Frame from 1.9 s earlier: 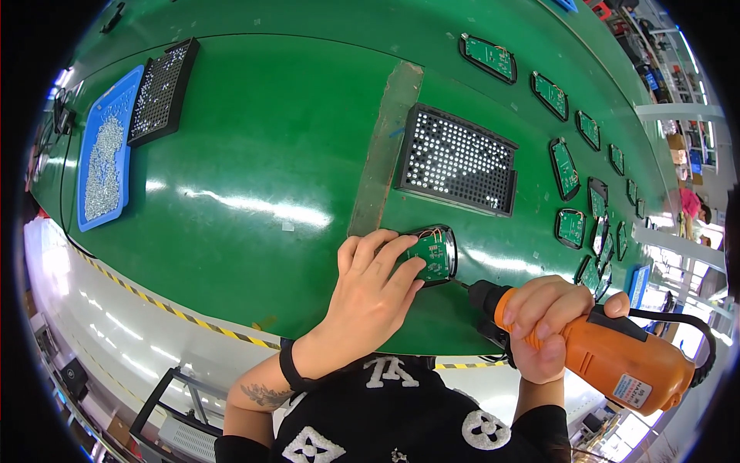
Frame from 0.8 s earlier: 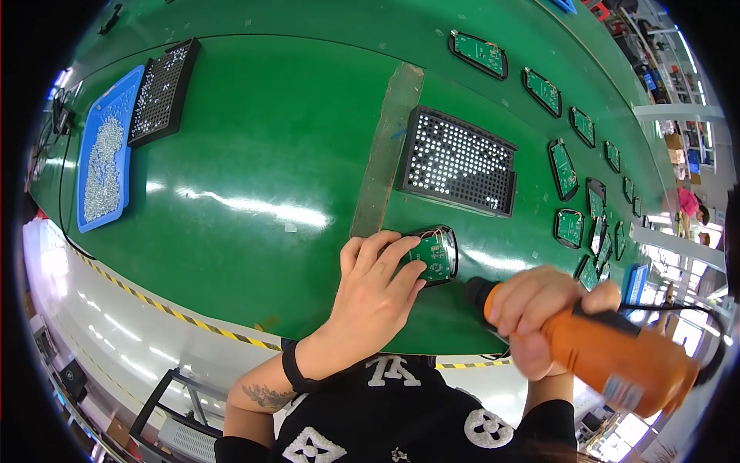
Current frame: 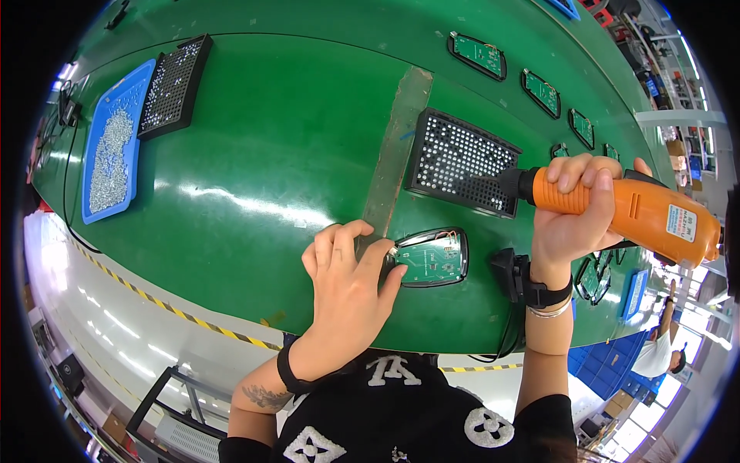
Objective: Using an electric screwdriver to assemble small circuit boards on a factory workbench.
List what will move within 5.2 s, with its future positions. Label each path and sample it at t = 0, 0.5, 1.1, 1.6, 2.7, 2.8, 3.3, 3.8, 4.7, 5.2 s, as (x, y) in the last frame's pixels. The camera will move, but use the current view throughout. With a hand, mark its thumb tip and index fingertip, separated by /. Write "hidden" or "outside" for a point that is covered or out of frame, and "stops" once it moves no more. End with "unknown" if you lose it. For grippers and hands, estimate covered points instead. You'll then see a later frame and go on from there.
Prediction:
orange electric screwdriver: (624, 208) (616, 320) (575, 332) (575, 335) (655, 328) (664, 331) (639, 233) (623, 221) (626, 367) (597, 363)
green circuit board in black housing: (428, 258) (439, 264) (437, 260) hidden (434, 207) (431, 73) outside stops
green circuit board in black housing: (476, 54) (476, 54) (476, 54) (476, 54) (476, 54) (476, 54) (443, 37) (419, 269) (435, 258) (430, 258)
left hand: (394, 270)/(386, 246) (406, 274)/(402, 252) (406, 277)/(403, 252) unknown
right hand: (607, 177)/(639, 151) (624, 310)/(681, 260) (509, 355)/(588, 281) (497, 336)/(594, 282) (645, 338)/(679, 274) (655, 330)/(685, 273) (593, 191)/(639, 174) (586, 180)/(624, 162) (569, 369)/(643, 329) (552, 367)/(603, 327)

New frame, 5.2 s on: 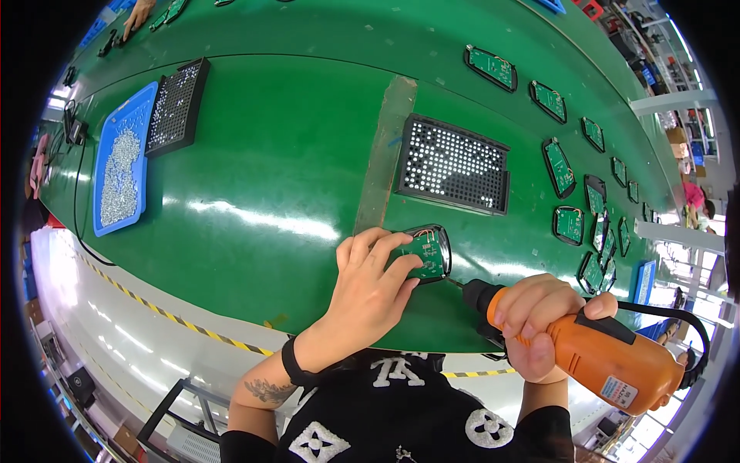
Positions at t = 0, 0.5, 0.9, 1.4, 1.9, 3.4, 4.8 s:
orange electric screwdriver: (584, 345) (582, 341) (568, 338) (558, 354) (619, 197) (595, 340) (580, 319)
green circuit board in black housing: (419, 255) (418, 256) (406, 251) (418, 263) (411, 261) (442, 278) (436, 276)
left hand: (406, 282)/(415, 264) (408, 283)/(416, 264) (404, 280)/(410, 263) (417, 277)/(421, 259) (382, 269)/(373, 241) (421, 282)/(417, 259) (424, 285)/(419, 260)
right hand: (534, 351)/(588, 307) (529, 347)/(583, 299) (514, 347)/(571, 300) (493, 338)/(545, 286) (582, 171)/(613, 146) (518, 339)/(588, 291) (513, 324)/(567, 259)

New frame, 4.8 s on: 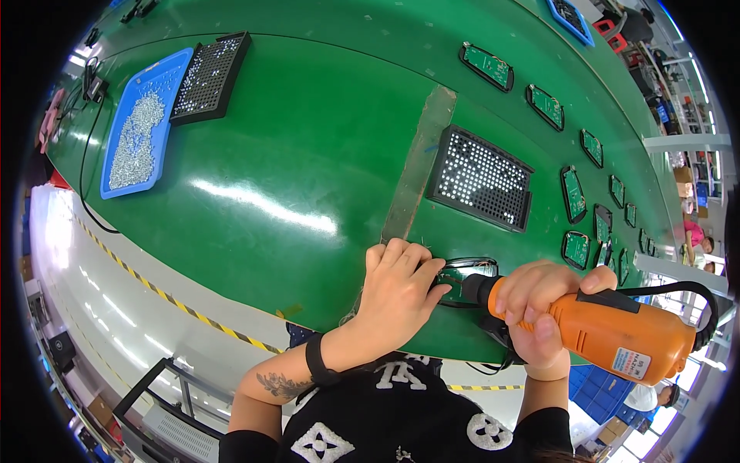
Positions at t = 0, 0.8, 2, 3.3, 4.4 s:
orange electric screwdriver: (592, 326) (593, 319) (655, 348) (631, 240) (589, 390)
green circuit board in black housing: (465, 279) hidden (487, 13) (508, 5) hidden
green circuit board in black housing: (487, 66) (487, 66) (487, 66) (448, 276) (453, 276)
right hand: (538, 326)/(585, 276) (532, 309)/(590, 274) (652, 345)/(686, 313) (616, 208)/(641, 199) (557, 398)/(606, 363)

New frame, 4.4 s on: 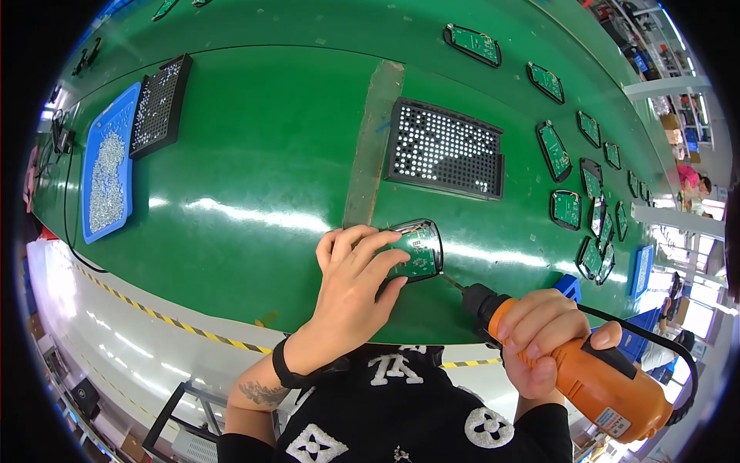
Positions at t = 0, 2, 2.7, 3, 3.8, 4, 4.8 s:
orange electric screwdriver: (578, 368) (561, 351) (565, 367) (563, 360) (558, 346) (557, 342) (602, 192)
green circuit board in black housing: (410, 251) (404, 251) (404, 250) (404, 250) (404, 249) (404, 249) (389, 251)
left hand: (395, 280)/(402, 259) (395, 279)/(399, 262) (407, 296)/(413, 287) (407, 299)/(414, 289) (399, 280)/(402, 264) (399, 280)/(402, 264) (371, 273)/(359, 245)
right hand: (539, 380)/(598, 333) (527, 360)/(587, 315) (539, 389)/(619, 334) unknown

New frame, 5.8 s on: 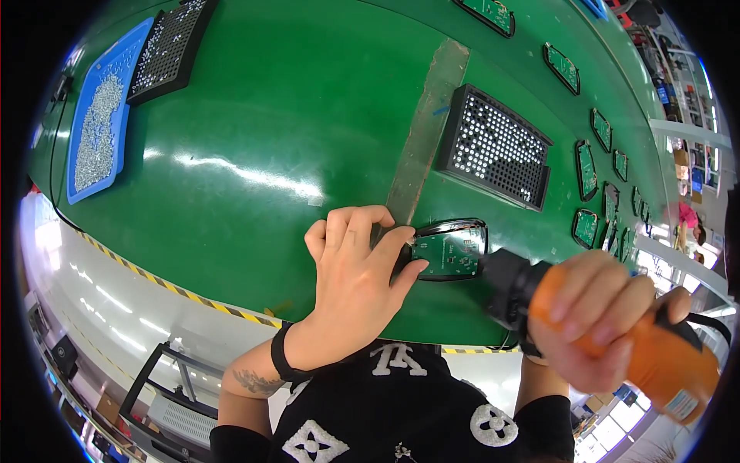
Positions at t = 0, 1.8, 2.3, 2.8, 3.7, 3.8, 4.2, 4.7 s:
orange electric screwdriver: (624, 336) (593, 328) (582, 365) (676, 352) (659, 229) (656, 227) (652, 231) (661, 332)
green circuit board in black housing: (447, 250) hidden (441, 245) (579, 105) outside hidden hidden hidden
green circuit board in black housing: (486, 13) (486, 13) (486, 13) (486, 13) (447, 257) (439, 258) (442, 252) (447, 251)
right hand: (630, 352)/(685, 295) (553, 332)/(646, 274) (489, 354)/(586, 317) (686, 352)/(708, 310) (637, 186)/(669, 172) (635, 183)/(667, 171) (638, 189)/(670, 174) (674, 352)/(679, 327)

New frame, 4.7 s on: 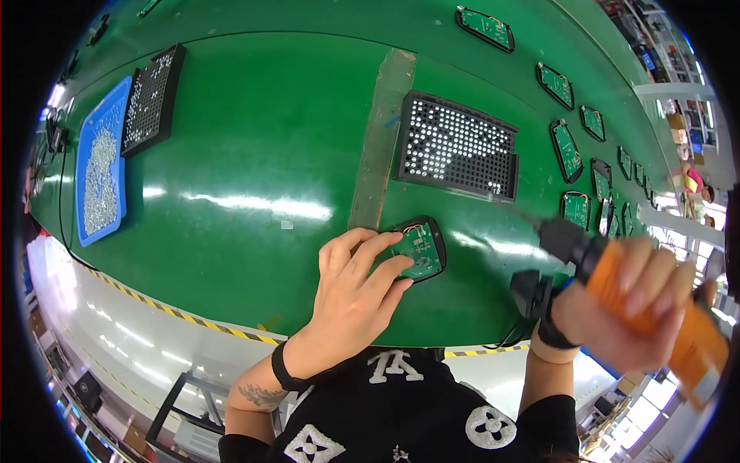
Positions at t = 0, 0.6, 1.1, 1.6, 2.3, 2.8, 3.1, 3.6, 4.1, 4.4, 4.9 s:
orange electric screwdriver: (647, 301) (559, 379) (561, 371) (566, 375) (560, 377) (557, 364) (553, 362) (602, 344) (603, 335) (600, 346) (592, 382)
green circuit board in black housing: (413, 250) (412, 254) (414, 253) (415, 252) (415, 251) (417, 250) (416, 252) (415, 254) (421, 288) (411, 294) (411, 294)
black perforated screw tray: (457, 146) (457, 146) (457, 146) (457, 146) (457, 146) (457, 146) (457, 146) (457, 146) (457, 146) (465, 150) (464, 224)
right hand: (667, 322)/(672, 291) (521, 392)/(609, 357) (525, 372)/(607, 343) (540, 393)/(628, 352) (540, 386)/(620, 350) (532, 372)/(613, 335) (523, 371)/(599, 336) (600, 341)/(631, 298) (622, 357)/(628, 326) (624, 364)/(629, 328) (609, 406)/(639, 361)

